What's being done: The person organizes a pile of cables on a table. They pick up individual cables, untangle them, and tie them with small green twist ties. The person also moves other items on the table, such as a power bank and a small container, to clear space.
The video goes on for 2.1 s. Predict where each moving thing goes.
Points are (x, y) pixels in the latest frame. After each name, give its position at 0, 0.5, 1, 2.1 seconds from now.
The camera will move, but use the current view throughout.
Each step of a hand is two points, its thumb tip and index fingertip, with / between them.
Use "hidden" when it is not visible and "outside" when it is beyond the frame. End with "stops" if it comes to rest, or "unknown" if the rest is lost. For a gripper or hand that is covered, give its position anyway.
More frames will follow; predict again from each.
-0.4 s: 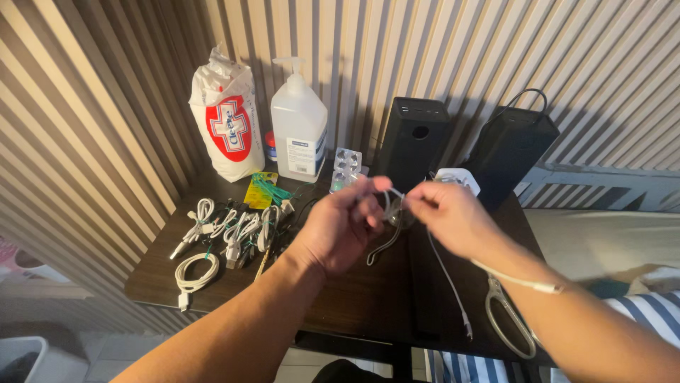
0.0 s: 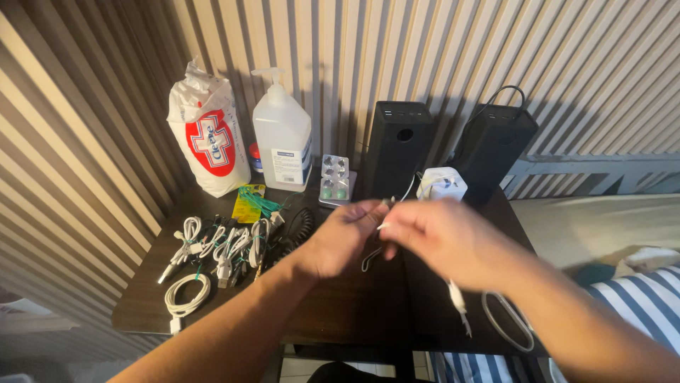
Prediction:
short white charging cable: (385, 224) (368, 211) hidden (365, 235)
left hand: (381, 205)/(397, 214) (352, 186)/(369, 181) (352, 209)/(374, 217) (252, 196)/(266, 190)
right hand: (390, 234)/(400, 239) (386, 235)/(392, 218) (364, 249)/(366, 244) (498, 315)/(510, 306)

